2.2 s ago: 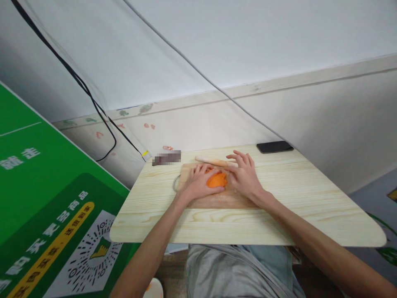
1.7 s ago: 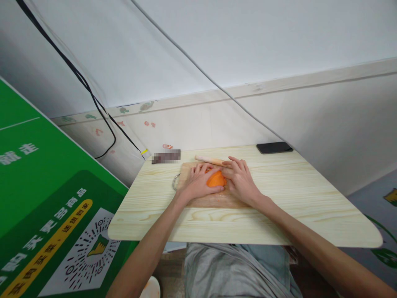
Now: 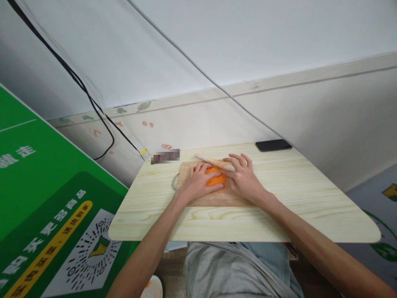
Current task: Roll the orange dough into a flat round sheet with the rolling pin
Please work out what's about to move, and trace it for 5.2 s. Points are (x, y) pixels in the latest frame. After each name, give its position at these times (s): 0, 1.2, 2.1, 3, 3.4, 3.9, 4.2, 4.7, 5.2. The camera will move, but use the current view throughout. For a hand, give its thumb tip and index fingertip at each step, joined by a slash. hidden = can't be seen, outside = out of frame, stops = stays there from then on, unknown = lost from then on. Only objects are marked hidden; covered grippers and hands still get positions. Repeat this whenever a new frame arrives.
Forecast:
wooden rolling pin: (218, 163) (220, 165) (221, 164) (221, 165) (221, 165) (213, 162) (212, 171) (212, 171) (212, 177)
left hand: (222, 185)/(221, 175) (222, 184)/(221, 175) (220, 181)/(222, 174) (219, 180)/(222, 174) (220, 184)/(221, 170) (193, 159)/(195, 158) (195, 161)/(195, 156) (199, 163)/(202, 155) (201, 170)/(203, 161)
right hand: (230, 176)/(219, 170) (234, 189)/(225, 181) (232, 196)/(220, 183) (214, 199)/(218, 184) (227, 193)/(225, 183) (230, 166)/(223, 160) (227, 170)/(218, 165) (220, 161)/(215, 153) (221, 171)/(218, 159)

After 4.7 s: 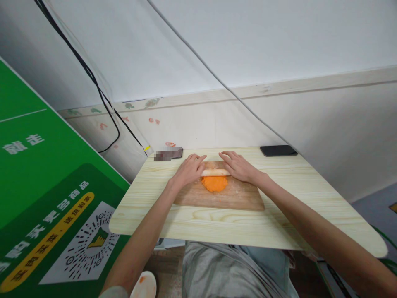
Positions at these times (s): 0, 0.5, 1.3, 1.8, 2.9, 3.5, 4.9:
wooden rolling pin: (215, 172) (214, 179) (214, 183) (214, 172) (213, 174) stops
left hand: (202, 163)/(205, 156) (204, 171)/(206, 162) (204, 177)/(204, 168) (202, 162)/(201, 154) (204, 162)/(205, 156) stops
right hand: (224, 163)/(219, 155) (224, 173)/(222, 161) (224, 181)/(223, 167) (220, 160)/(220, 152) (222, 169)/(224, 156) (222, 174)/(223, 160) (222, 176)/(229, 158)

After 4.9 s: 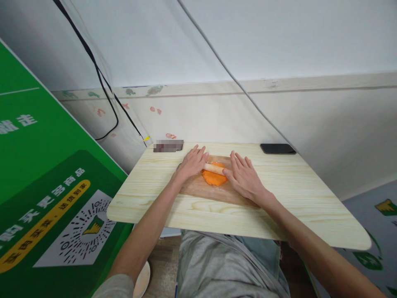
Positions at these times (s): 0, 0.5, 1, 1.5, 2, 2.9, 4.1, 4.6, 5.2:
wooden rolling pin: (214, 169) (214, 173) (212, 174) (215, 170) (217, 166) (216, 172) (218, 187) (218, 180) (217, 167)
left hand: (206, 156)/(206, 150) (206, 155)/(206, 149) (206, 156)/(206, 148) (205, 156)/(206, 147) (205, 157)/(207, 149) (205, 169)/(203, 158) (205, 194)/(208, 173) (206, 180)/(206, 164) (207, 157)/(204, 151)
right hand: (223, 169)/(230, 152) (210, 190)/(227, 163) (202, 197)/(224, 169) (224, 174)/(226, 158) (225, 156)/(225, 144) (225, 166)/(225, 150) unknown

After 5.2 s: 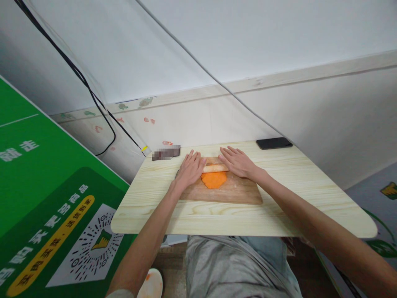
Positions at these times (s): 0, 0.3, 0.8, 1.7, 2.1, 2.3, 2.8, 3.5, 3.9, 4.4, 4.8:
wooden rolling pin: (215, 168) (214, 170) (213, 173) (214, 176) (214, 172) (215, 170) (214, 172) (214, 178) (214, 178) (215, 172) (215, 170)
right hand: (220, 158)/(219, 150) (222, 161)/(221, 153) (221, 171)/(224, 159) (214, 186)/(225, 162) (222, 168)/(224, 158) (223, 163)/(222, 156) (222, 169)/(225, 156) (213, 191)/(225, 165) (214, 190)/(224, 167) (224, 169)/(222, 160) (226, 163)/(221, 154)

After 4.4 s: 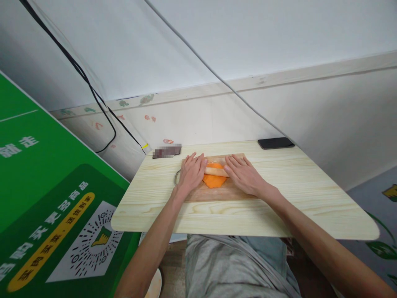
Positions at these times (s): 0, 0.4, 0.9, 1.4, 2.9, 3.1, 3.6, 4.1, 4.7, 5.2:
wooden rolling pin: (216, 171) (216, 169) (217, 163) stops
right hand: (225, 168)/(223, 159) (227, 163)/(223, 153) (224, 150)/(221, 148) (223, 147)/(222, 149) (224, 147)/(221, 150) (225, 151)/(221, 151) (224, 163)/(222, 153) (224, 163)/(221, 153) (224, 152)/(221, 149) (225, 155)/(220, 150)

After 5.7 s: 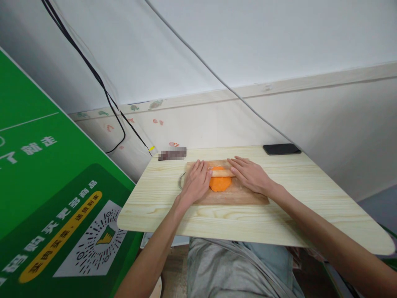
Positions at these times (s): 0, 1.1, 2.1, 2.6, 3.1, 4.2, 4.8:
wooden rolling pin: (221, 173) (220, 170) (219, 165) (219, 164) (218, 163) (219, 171) (219, 172)
left hand: (210, 171)/(208, 163) (209, 164)/(207, 159) (206, 161)/(206, 155) (206, 159)/(205, 154) (204, 158)/(204, 153) (207, 164)/(207, 157) (205, 166)/(206, 161)
right hand: (231, 169)/(226, 160) (228, 161)/(224, 155) (222, 151)/(220, 151) (223, 152)/(220, 152) (223, 151)/(221, 147) (229, 167)/(225, 159) (232, 172)/(228, 162)

